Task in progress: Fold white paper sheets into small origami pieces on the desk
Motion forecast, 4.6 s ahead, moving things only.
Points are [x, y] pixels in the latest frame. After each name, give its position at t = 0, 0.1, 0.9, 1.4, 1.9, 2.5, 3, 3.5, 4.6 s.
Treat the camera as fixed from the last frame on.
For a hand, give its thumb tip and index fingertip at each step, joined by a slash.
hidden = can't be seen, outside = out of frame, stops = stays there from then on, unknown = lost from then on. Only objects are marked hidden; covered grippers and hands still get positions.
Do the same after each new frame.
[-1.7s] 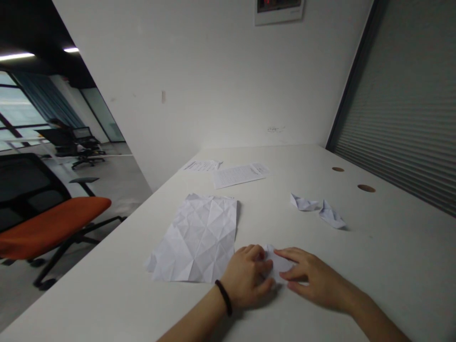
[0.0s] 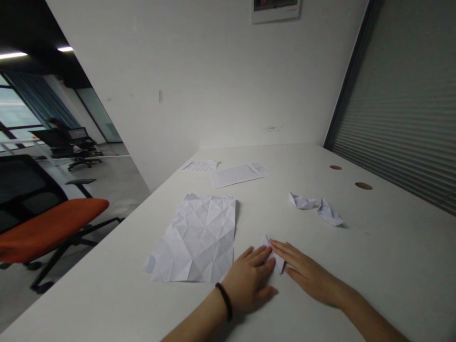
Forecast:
white origami paper sheet: [273, 255] [273, 254] [276, 258] [270, 251] [269, 250] [270, 250] [272, 253] [272, 255] [265, 247]
left hand: [276, 295]/[279, 261] [278, 300]/[280, 262] [266, 254]/[274, 243] [264, 267]/[265, 246] [260, 260]/[259, 240] [256, 260]/[260, 248] [253, 254]/[264, 259] [272, 277]/[269, 269] [251, 241]/[258, 239]
right hand: [288, 268]/[269, 247] [287, 267]/[271, 245] [278, 253]/[273, 238] [284, 256]/[278, 259] [281, 259]/[274, 247] [283, 258]/[285, 255] [290, 265]/[281, 265] [281, 263]/[272, 256] [284, 257]/[276, 230]

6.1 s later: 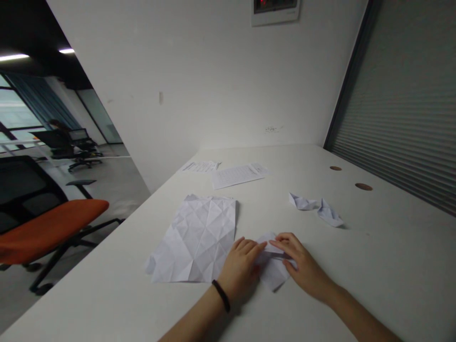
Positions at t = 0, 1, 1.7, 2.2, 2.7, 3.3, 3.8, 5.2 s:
white origami paper sheet: [272, 260] [275, 255] [280, 250] [273, 251] [274, 242] [272, 251] [272, 252] [277, 266]
left hand: [254, 265]/[268, 247] [283, 286]/[274, 251] [271, 274]/[283, 258] [261, 268]/[268, 260] [247, 257]/[263, 242] [258, 264]/[266, 250] [254, 263]/[262, 242] [276, 303]/[269, 244]
right hand: [288, 261]/[268, 243] [282, 258]/[274, 237] [287, 257]/[276, 239] [284, 259]/[273, 260] [302, 257]/[279, 231] [289, 255]/[280, 248] [288, 265]/[281, 247] [294, 263]/[282, 244]

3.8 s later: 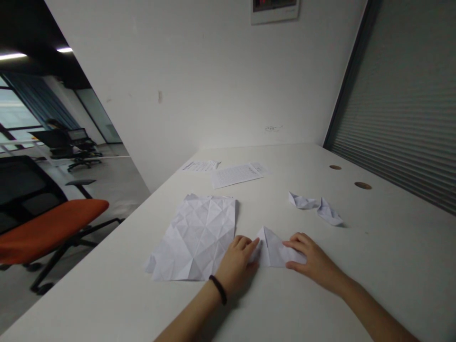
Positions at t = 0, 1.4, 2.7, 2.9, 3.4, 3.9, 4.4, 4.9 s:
white origami paper sheet: [272, 251] [277, 264] [277, 259] [276, 259] [274, 251] [276, 256] [261, 237] [272, 266]
left hand: [254, 261]/[262, 241] [276, 300]/[269, 243] [255, 254]/[260, 244] [249, 252]/[260, 244] [258, 277]/[264, 264] [275, 281]/[269, 248] [254, 252]/[262, 235] [266, 273]/[267, 242]
right hand: [288, 263]/[280, 246] [294, 261]/[282, 243] [294, 257]/[287, 242] [296, 255]/[288, 243] [296, 262]/[299, 272] [289, 250]/[284, 236] [280, 268]/[268, 253] [284, 272]/[272, 265]

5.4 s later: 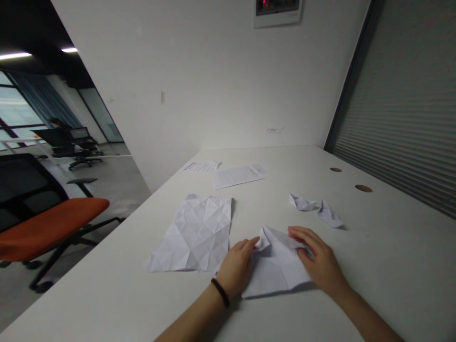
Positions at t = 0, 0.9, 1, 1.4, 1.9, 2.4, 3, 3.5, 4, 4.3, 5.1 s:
white origami paper sheet: [276, 265] [275, 258] [273, 259] [278, 264] [287, 272] [283, 286] [281, 289] [204, 237] [201, 247] [205, 251] [203, 242]
left hand: [246, 254]/[261, 240] [270, 282]/[280, 266] [273, 292]/[268, 250] [256, 303]/[263, 254] [251, 277]/[263, 264] [279, 297]/[277, 255] [245, 253]/[252, 229] [182, 219]/[187, 202] [213, 230]/[210, 216] [213, 232]/[210, 219] [194, 282]/[203, 251]
right hand: [300, 247]/[288, 233] [285, 265]/[274, 245] [288, 271]/[276, 246] [311, 278]/[288, 250] [311, 228]/[308, 215] [279, 263]/[273, 243] [294, 241]/[290, 224] [292, 243]/[288, 229] [290, 246]/[286, 234] stops

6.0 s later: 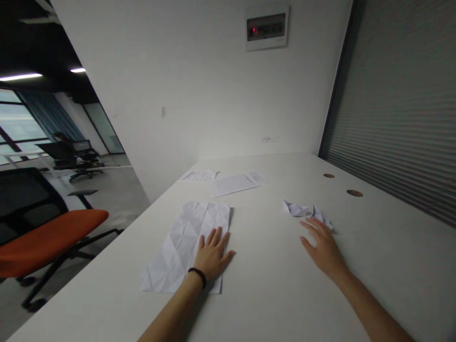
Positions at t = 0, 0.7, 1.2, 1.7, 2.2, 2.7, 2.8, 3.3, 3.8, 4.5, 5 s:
white paper boat: [322, 218] [299, 233] [266, 263] [267, 267] [265, 263] [265, 264] [265, 265] [266, 262] [264, 259] [264, 257] [265, 262]
left hand: [232, 252]/[229, 233] [248, 264]/[248, 238] [257, 267]/[259, 258] [262, 265]/[265, 265] [259, 267]/[265, 259] [259, 271]/[264, 257] [260, 270]/[264, 255] [255, 272]/[268, 252] [260, 271]/[264, 265] [258, 267]/[268, 263] [271, 286]/[266, 277]
right hand: [304, 238]/[301, 226] [308, 239]/[308, 237] [277, 265]/[273, 255] [270, 262]/[269, 266] [269, 263]/[265, 257] [266, 271]/[259, 261] [267, 268]/[260, 263] [269, 259]/[264, 264] [274, 266]/[269, 265] [275, 267]/[268, 270] [283, 276]/[264, 271]

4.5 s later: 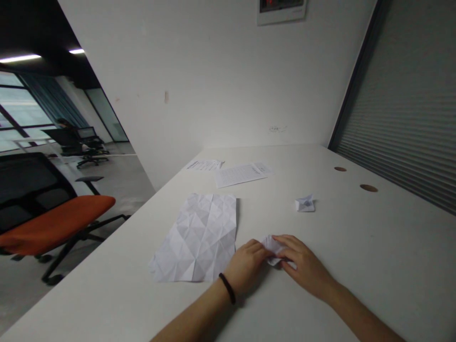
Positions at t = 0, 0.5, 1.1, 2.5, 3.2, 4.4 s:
white paper boat: [274, 250] [275, 256] [271, 254] [271, 259] [273, 250] [275, 260]
left hand: [266, 260]/[277, 256] [280, 279]/[275, 270] [266, 252]/[266, 258] [263, 254]/[271, 246] [266, 262]/[269, 246] [276, 297]/[275, 265]
right hand: [284, 260]/[277, 263] [293, 270]/[273, 264] [276, 264]/[272, 237] [276, 256]/[273, 237] [287, 254]/[279, 259] [296, 269]/[280, 266]

